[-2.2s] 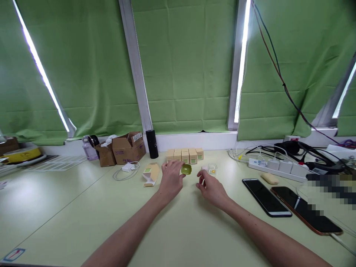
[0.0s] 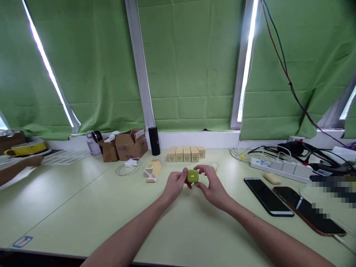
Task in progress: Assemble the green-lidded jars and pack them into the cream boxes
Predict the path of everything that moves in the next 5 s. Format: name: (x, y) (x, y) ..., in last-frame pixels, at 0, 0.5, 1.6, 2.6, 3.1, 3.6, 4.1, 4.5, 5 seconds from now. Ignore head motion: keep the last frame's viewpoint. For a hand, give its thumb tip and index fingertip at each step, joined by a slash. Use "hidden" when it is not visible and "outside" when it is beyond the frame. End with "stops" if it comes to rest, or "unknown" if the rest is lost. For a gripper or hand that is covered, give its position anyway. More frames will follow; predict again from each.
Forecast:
green square lid: (192, 176) (196, 172) (184, 165) (183, 164) (188, 168) (190, 169) (193, 171) (194, 174) (194, 174)
small yellow loop insert: (190, 170) (190, 170) (190, 170) (191, 177) (200, 175) (199, 169) (200, 170) (199, 172) (198, 174)
left hand: (188, 168)/(192, 187) (191, 175)/(191, 184) (182, 168)/(182, 160) (182, 168)/(181, 160) (187, 171)/(186, 162) (190, 173)/(190, 163) (192, 176)/(190, 165) (195, 180)/(190, 168) (195, 182)/(191, 169)
right hand: (199, 182)/(195, 172) (197, 178)/(197, 168) (199, 183)/(196, 178) (194, 175)/(194, 178) (200, 171)/(203, 172) (200, 171)/(200, 171) (200, 172)/(201, 171) (202, 174)/(198, 173) (203, 175)/(197, 174)

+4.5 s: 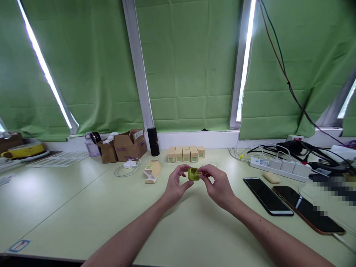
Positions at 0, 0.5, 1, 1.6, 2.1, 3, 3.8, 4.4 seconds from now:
left hand: (194, 181)/(190, 169) (195, 182)/(190, 170) (195, 184)/(191, 170) (195, 185)/(194, 172) (195, 186)/(195, 173) (193, 181)/(191, 169) (191, 175)/(191, 178) (190, 175)/(190, 179)
right hand: (202, 175)/(198, 174) (202, 176)/(196, 174) (203, 176)/(197, 175) (202, 176)/(197, 178) (201, 177)/(198, 181) (200, 182)/(193, 168) stops

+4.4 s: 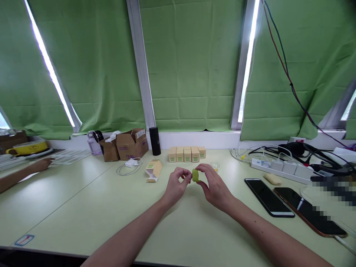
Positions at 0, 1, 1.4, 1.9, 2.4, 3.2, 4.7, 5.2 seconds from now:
left hand: (192, 174)/(191, 179) (190, 174)/(190, 178) (190, 174)/(189, 178) (185, 170)/(185, 172) (194, 181)/(194, 169) (193, 179)/(194, 169) stops

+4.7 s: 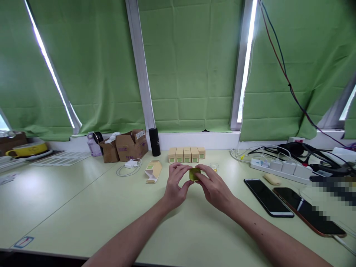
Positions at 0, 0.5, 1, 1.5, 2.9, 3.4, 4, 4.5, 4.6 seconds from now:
green square lid: (195, 174) (195, 174) (195, 174) (192, 172) (195, 178) (186, 168) stops
left hand: (191, 179)/(193, 169) (192, 179)/(193, 168) (192, 179)/(193, 167) (189, 172)/(189, 174) (193, 184)/(196, 172) (185, 171)/(185, 163) (182, 171)/(184, 163) (182, 170)/(185, 165) (182, 170)/(185, 166)
right hand: (201, 179)/(192, 175) (200, 179)/(193, 173) (200, 180)/(193, 171) (201, 179)/(195, 167) (198, 174)/(195, 172) (210, 169)/(207, 164) (207, 171)/(203, 170) (202, 163)/(197, 166) (204, 166)/(198, 168)

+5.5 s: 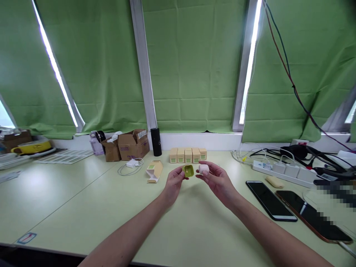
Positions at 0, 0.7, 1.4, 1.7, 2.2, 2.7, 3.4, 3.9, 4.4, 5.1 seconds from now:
green square lid: (189, 171) (191, 172) (193, 173) stops
small white jar: (204, 169) (200, 171) (199, 174) stops
left hand: (186, 171)/(190, 169) (191, 174)/(194, 169) (193, 176)/(192, 168) (195, 177)/(192, 168) (197, 179)/(194, 169) stops
right hand: (204, 172)/(201, 163) (198, 173)/(199, 167) (198, 172)/(197, 172) (197, 172)/(196, 173) (197, 172)/(196, 172) (198, 172)/(196, 169) (200, 170)/(197, 169) (199, 171)/(197, 170) (198, 173)/(196, 170) (196, 176)/(194, 179)

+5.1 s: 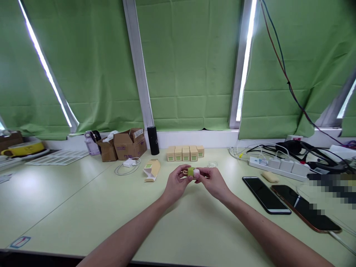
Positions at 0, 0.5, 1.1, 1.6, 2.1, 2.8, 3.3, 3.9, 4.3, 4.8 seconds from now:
left hand: (194, 176)/(191, 168) (194, 174)/(191, 167) (195, 176)/(193, 168) (197, 179)/(195, 167) (192, 173)/(194, 170) (194, 177)/(195, 179) (194, 175)/(197, 177) (196, 173)/(197, 175) (196, 173)/(196, 174) (193, 174)/(196, 169)
right hand: (192, 174)/(190, 176) (193, 173)/(190, 175) (194, 170)/(191, 173) (194, 169)/(192, 169) (194, 178)/(194, 166) (196, 180)/(190, 172) stops

